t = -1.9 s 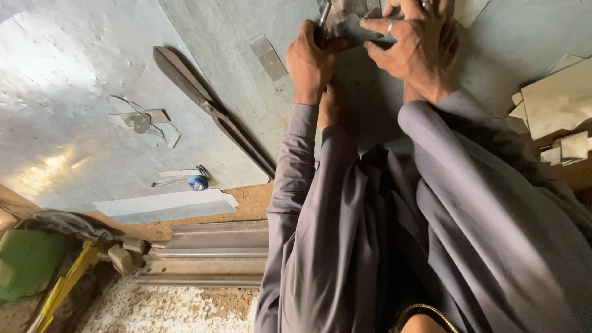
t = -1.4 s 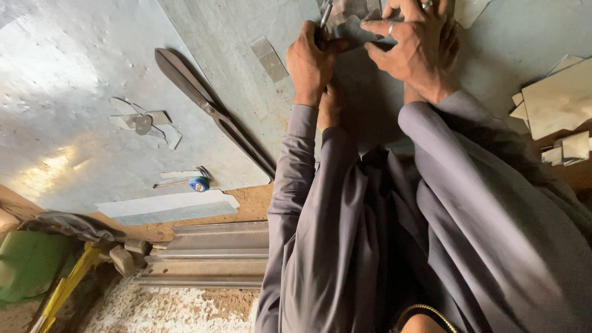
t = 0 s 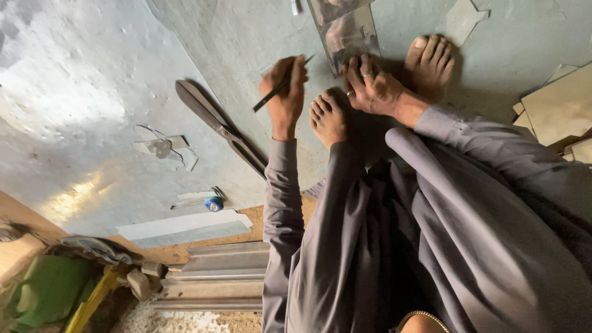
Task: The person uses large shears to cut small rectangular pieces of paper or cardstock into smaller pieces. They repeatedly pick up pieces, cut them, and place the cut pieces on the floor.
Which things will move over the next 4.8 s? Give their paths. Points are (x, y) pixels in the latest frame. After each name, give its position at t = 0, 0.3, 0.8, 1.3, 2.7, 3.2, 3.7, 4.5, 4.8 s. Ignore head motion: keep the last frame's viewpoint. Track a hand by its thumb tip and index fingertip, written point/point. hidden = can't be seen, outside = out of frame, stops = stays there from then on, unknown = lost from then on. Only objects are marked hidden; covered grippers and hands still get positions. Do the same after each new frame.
large metal shears: (227, 132) (227, 132) (227, 132) (227, 132) (227, 132) (227, 132) (231, 139) (342, 130) (342, 106)
thin dark scribing tool: (280, 86) (348, 44) (355, 42) (319, 41) (333, 137) (245, 136) (254, 140) stops
long shiny metal strip: (342, 20) (342, 20) (342, 20) (342, 20) (342, 20) (346, 51) (361, 28) outside outside
small rectangular metal plate: (352, 44) (354, 46) (357, 48) (360, 51) (364, 63) (389, 51) (405, 34) (450, 6) (428, 10)
left hand: (301, 58)/(302, 57) (369, 48)/(370, 43) (374, 54)/(365, 48) (344, 42)/(340, 43) (352, 104)/(345, 105) (272, 140)/(269, 150) (339, 111)/(329, 98) (314, 179)/(313, 168) (304, 183)/(309, 159)
right hand: (349, 82)/(345, 62) (349, 90)/(358, 83) (350, 87)/(360, 79) (353, 82)/(352, 69) (356, 79)/(361, 65) (400, 61)/(413, 42) (397, 54)/(430, 16) (440, 20)/(465, 11) (418, 31)/(438, 13)

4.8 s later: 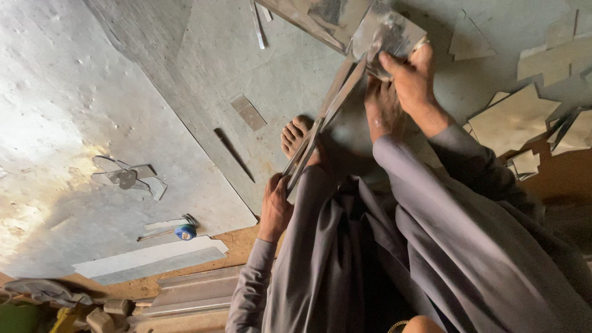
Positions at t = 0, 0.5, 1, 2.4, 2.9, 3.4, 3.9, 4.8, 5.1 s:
large metal shears: (319, 123) (331, 101) (330, 101) (330, 98) (328, 99) stops
long shiny metal strip: (324, 17) (319, 31) (313, 33) (292, 29) (283, 25) outside stops
small rectangular metal plate: (393, 42) (392, 57) (392, 57) (389, 61) (388, 62) (391, 60) (398, 50) (420, 44) (395, 59)
left hand: (283, 197)/(288, 173) (297, 175)/(299, 155) (287, 181)/(297, 157) (281, 170)/(274, 166) (286, 165)/(277, 173) (280, 168)/(275, 171) (283, 171)/(276, 173) (274, 190)/(271, 179) (278, 188)/(270, 166)
right hand: (385, 59)/(401, 44) (382, 70)/(392, 53) (382, 69)/(391, 55) (377, 70)/(392, 53) (377, 74)/(388, 58) (389, 67)/(395, 56) (400, 62)/(400, 57) (410, 48)/(418, 42) (386, 65)/(384, 55)

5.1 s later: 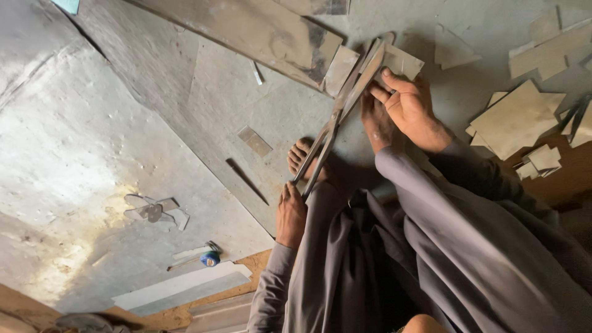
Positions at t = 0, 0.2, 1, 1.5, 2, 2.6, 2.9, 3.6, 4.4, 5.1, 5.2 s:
small rectangular metal plate: (398, 67) (396, 72) (389, 73) (389, 70) (388, 67) (400, 53) (387, 79) (384, 89) stops
left hand: (298, 202)/(288, 181) (300, 200)/(292, 178) (306, 187)/(296, 182) (303, 178)/(292, 180) (304, 177)/(291, 182) (296, 200)/(288, 180) (300, 197)/(290, 174) (299, 196)/(292, 174) (297, 194)/(291, 174) stops
right hand: (389, 73)/(386, 64) (383, 81)/(380, 68) (379, 82)/(379, 71) (378, 79)/(380, 67) (380, 75)/(384, 64) (408, 57)/(417, 40) (381, 83)/(377, 70) (379, 93)/(378, 83) (379, 93)/(376, 84) (380, 91)/(373, 78) (378, 92)/(374, 79)

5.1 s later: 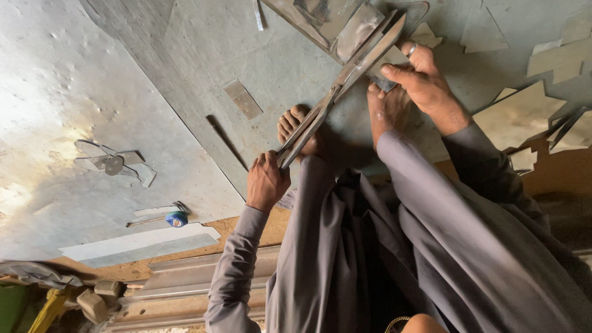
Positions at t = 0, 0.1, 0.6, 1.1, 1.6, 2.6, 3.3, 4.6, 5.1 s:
long shiny metal strip: (313, 14) (313, 14) (313, 14) (313, 14) (313, 14) (205, 29) (244, 50) (222, 80) (231, 83)
small rectangular metal plate: (388, 68) (389, 68) (390, 65) (431, 39) (428, 43) (461, 53) (450, 10) stops
left hand: (282, 166)/(274, 157) (280, 165)/(272, 157) (280, 156)/(270, 156) (280, 160)/(269, 154) (295, 157)/(277, 151) (205, 70)/(195, 56) (125, 103)/(112, 92) (346, 85)/(336, 49) (332, 94)/(332, 62)
right hand: (387, 69)/(381, 53) (386, 69)/(382, 54) (388, 64)/(387, 48) (432, 40)/(435, 45) (426, 50)/(432, 44) (458, 58)/(469, 46) (457, 46)/(456, 46) (343, 42)/(381, 39) (361, 44)/(381, 53)

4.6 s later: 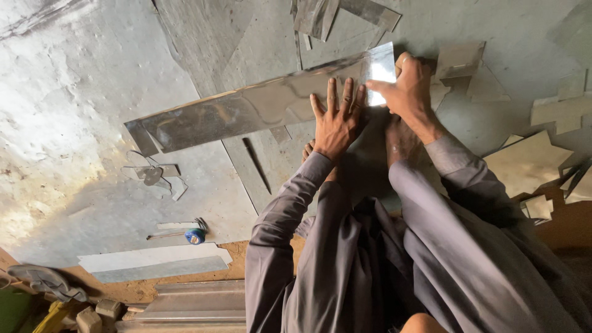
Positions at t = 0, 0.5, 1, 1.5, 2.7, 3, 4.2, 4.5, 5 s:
long shiny metal strip: (262, 104) (273, 103) (275, 109) (295, 100) (301, 99) (300, 102) (292, 106) (289, 104) (332, 67)
small rectangular metal plate: (460, 59) (460, 59) (460, 59) (461, 52) (388, 89) (387, 88) (391, 96) (391, 92) (463, 83)
left hand: (368, 117)/(361, 86) (355, 124)/(357, 97) (350, 128)/(356, 103) (349, 132)/(351, 110) (377, 123)/(379, 96) (378, 122)/(380, 98) (382, 128)/(384, 107) (379, 129)/(385, 106) (309, 188)/(311, 167)
right hand: (368, 81)/(402, 80) (384, 83)/(401, 91) (379, 88)/(403, 98) (445, 71)/(469, 40) (400, 104)/(401, 97) (400, 103)/(399, 95) (392, 115)/(395, 104) (386, 117)/(406, 88) (445, 99)/(468, 95)

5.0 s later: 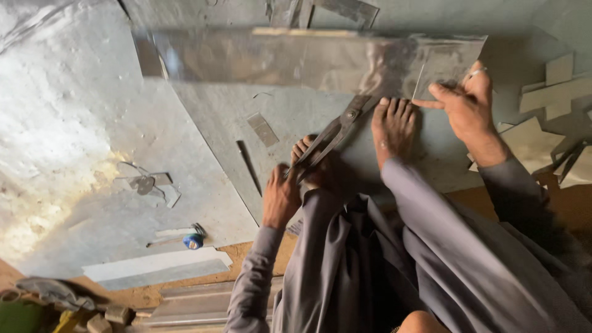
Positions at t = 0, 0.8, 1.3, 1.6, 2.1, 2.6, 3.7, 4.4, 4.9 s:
large metal shears: (352, 115) (347, 110) (349, 102) (349, 102) (349, 101) (353, 97) (351, 111) stops
long shiny metal strip: (310, 61) (320, 24) (325, 32) (326, 33) (328, 31) (324, 26) (310, 17) stops
small rectangular metal plate: (449, 68) (408, 52) (408, 53) (409, 53) (410, 52) (410, 49) (397, 84) stops
left hand: (300, 186)/(300, 164) (304, 199)/(309, 180) (305, 193)/(312, 174) (304, 193)/(310, 171) (311, 180)/(298, 177) (317, 170)/(303, 172) (303, 190)/(292, 168) (299, 192)/(294, 170) (301, 187)/(292, 179)
right hand: (434, 85)/(457, 79) (390, 76)/(412, 57) (389, 76)/(402, 59) (388, 76)/(403, 61) (388, 74)/(407, 72) (389, 73)/(409, 57) (394, 87)/(392, 75) (392, 91)/(394, 83) (391, 90)/(399, 82)

